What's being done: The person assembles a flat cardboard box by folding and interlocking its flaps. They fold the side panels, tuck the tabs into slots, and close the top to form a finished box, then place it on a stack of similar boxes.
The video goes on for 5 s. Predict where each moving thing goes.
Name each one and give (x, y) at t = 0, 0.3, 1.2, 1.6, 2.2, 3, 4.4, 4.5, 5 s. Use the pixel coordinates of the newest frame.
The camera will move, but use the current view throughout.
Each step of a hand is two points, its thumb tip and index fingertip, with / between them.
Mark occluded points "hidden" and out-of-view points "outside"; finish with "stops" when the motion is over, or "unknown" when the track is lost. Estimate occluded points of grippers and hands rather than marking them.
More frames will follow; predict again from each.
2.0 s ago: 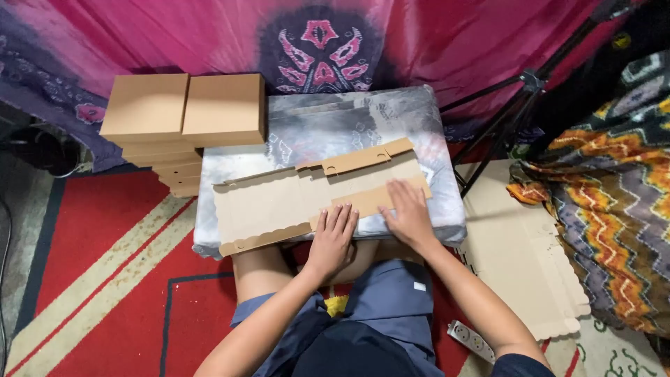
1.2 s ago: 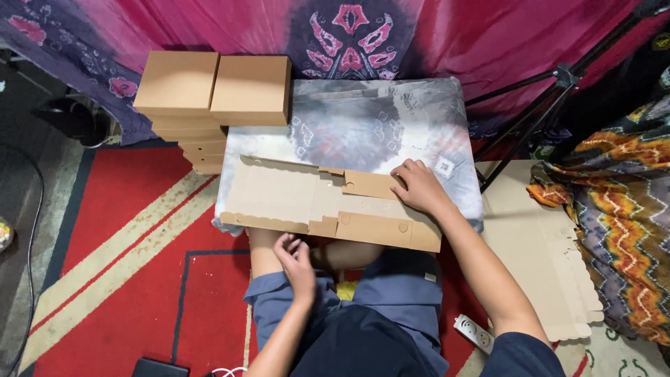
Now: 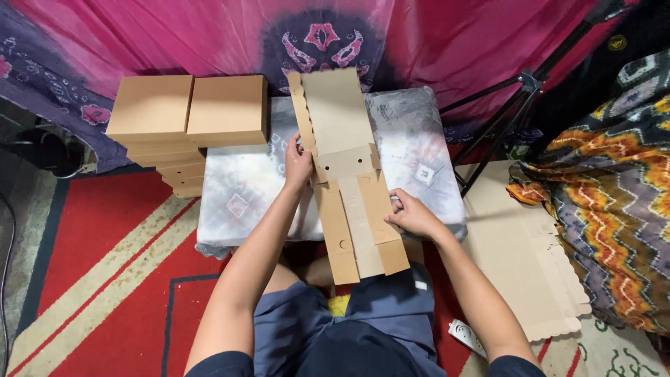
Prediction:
brown cardboard box blank with scalloped edges: (347, 176) (352, 178) (351, 178) (350, 175) (352, 178) (354, 183) (355, 185) (357, 193) (358, 201)
left hand: (309, 155)/(301, 130) (317, 144)/(311, 134) (319, 142)/(310, 134) (319, 144)/(315, 131) (324, 158)/(320, 145) (321, 161)/(318, 153) (319, 156)/(320, 147) (320, 160)/(317, 156) (314, 168)/(318, 168)
right hand: (387, 219)/(387, 201) (383, 165)/(396, 156) (370, 140)/(375, 133) (373, 144)/(374, 135) (373, 143)/(372, 137) (377, 154)/(369, 139) (372, 149)/(373, 145) (369, 153)/(373, 147) (389, 154)/(374, 155)

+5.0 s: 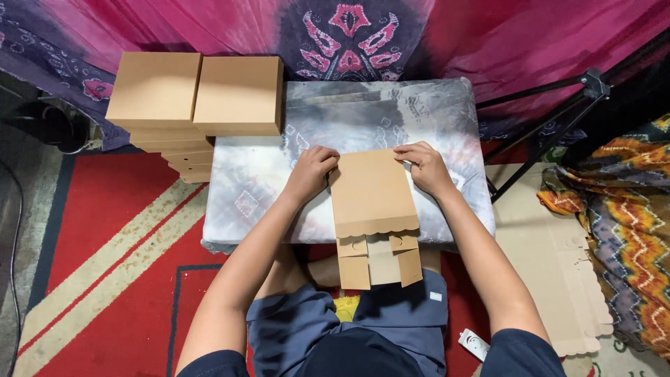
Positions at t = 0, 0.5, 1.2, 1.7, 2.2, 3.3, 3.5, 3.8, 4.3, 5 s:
left hand: (328, 167)/(333, 168) (342, 170)/(344, 161) (349, 180)/(348, 162) (347, 179)/(343, 162) (352, 186)/(350, 166) (351, 190)/(348, 155) (352, 190)/(348, 158) stops
right hand: (414, 158)/(397, 158) (387, 174)/(385, 159) (390, 176)/(385, 157) (412, 222)/(421, 213) (410, 229)/(413, 223) (360, 186)/(376, 154) (358, 190)/(374, 160) (359, 190)/(379, 156) (365, 182)/(394, 155) (365, 181)/(375, 158)

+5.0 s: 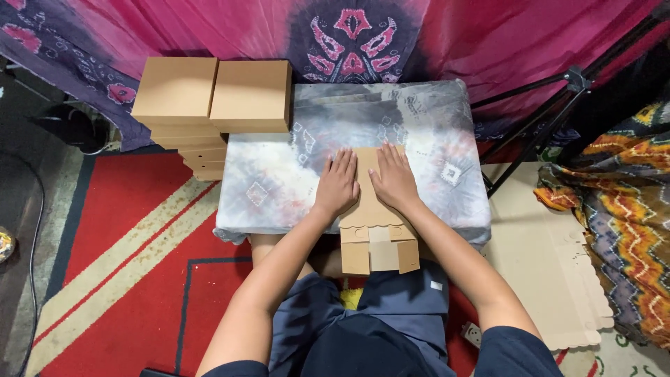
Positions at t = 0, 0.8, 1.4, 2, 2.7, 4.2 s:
right hand: (368, 170)/(378, 151) (371, 166)/(394, 145) (371, 169)/(379, 148) (371, 160)/(385, 141) (376, 162)/(393, 143) (382, 159)/(401, 144)

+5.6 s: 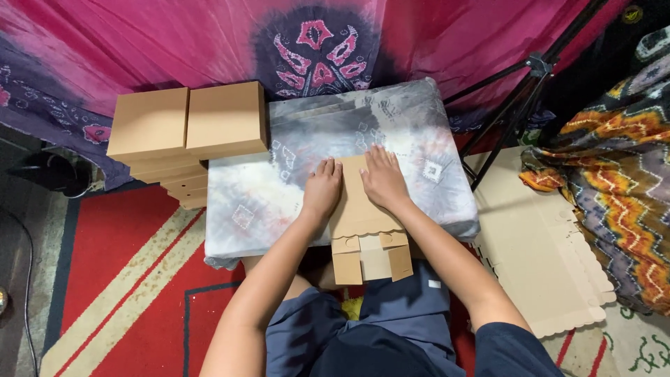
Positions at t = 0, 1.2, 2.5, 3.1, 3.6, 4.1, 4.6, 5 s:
brown cardboard box blank with scalloped edges: (367, 213) (366, 212) (365, 211) (365, 195) (361, 179) (361, 181) (361, 174) (360, 174)
left hand: (335, 178)/(338, 164) (336, 178)/(336, 165) (326, 216)/(340, 196) (321, 144)/(329, 136) (324, 159)/(319, 150) (321, 168)/(317, 148) (326, 171)/(324, 147) (330, 179)/(323, 142)
right hand: (360, 170)/(366, 152) (369, 172)/(371, 151) (410, 218)/(391, 195) (397, 156)/(401, 127) (390, 141)/(390, 125) (382, 160)/(390, 143) (380, 163)/(383, 142) (380, 178)/(390, 148)

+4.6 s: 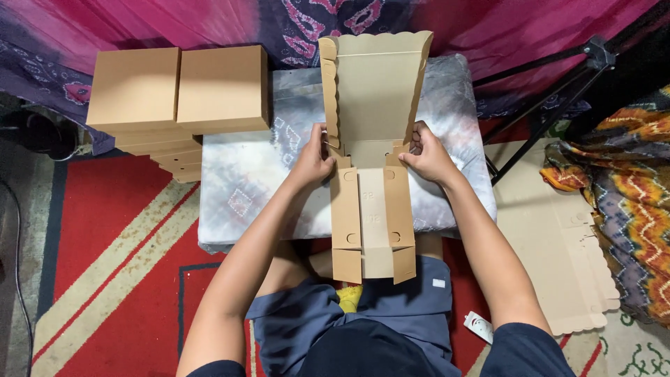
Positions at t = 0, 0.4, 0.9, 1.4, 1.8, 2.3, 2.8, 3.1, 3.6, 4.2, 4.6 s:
brown cardboard box blank with scalloped edges: (372, 165) (371, 166) (374, 185) (381, 203) (373, 222) (371, 218) (374, 211) (375, 207) (371, 210) (375, 219) (371, 217)
left hand: (333, 158)/(332, 132) (337, 170)/(332, 128) (337, 170)/(342, 156) (350, 170)/(338, 164) (349, 177)/(345, 173) (342, 169)/(344, 167) (340, 164)/(337, 151) (338, 162)/(334, 154) (323, 158)/(327, 169) (337, 185)/(329, 182) (333, 170)/(324, 170)
right hand: (395, 156)/(400, 131) (393, 172)/(407, 138) (397, 171)/(402, 158) (400, 170)/(409, 148) (394, 179)/(394, 170) (395, 171)/(392, 163) (401, 160)/(395, 150) (409, 158)/(397, 148) (405, 157)/(406, 153) (404, 182)/(407, 170) (401, 178)/(411, 159)

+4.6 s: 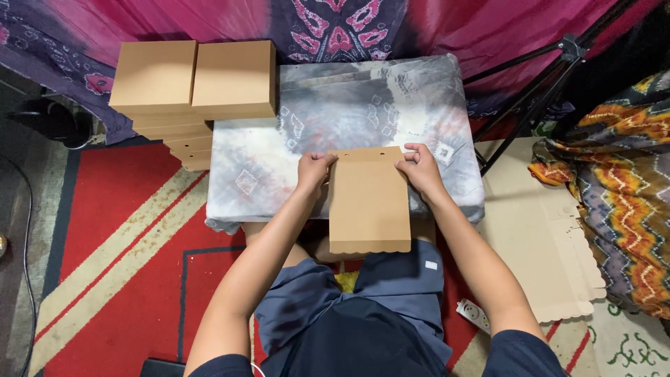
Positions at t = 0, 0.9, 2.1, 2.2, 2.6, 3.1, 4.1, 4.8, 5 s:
brown cardboard box blank with scalloped edges: (368, 200) (372, 203) (371, 204) (371, 205) (372, 206) (370, 205) (367, 152) (363, 159) (366, 159)
left hand: (334, 156)/(325, 157) (339, 162)/(329, 153) (337, 171)/(347, 162) (337, 172)/(347, 164) (349, 173)/(352, 168) (353, 172)/(353, 152) (338, 139)/(333, 129) (349, 166)/(340, 144) (344, 167)/(342, 144)
right hand: (396, 163)/(406, 146) (401, 163)/(403, 150) (396, 171)/(386, 161) (395, 172)/(386, 162) (392, 172)/(380, 161) (366, 177)/(369, 152) (395, 138)/(397, 126) (376, 166)/(382, 144) (388, 161)/(385, 139)

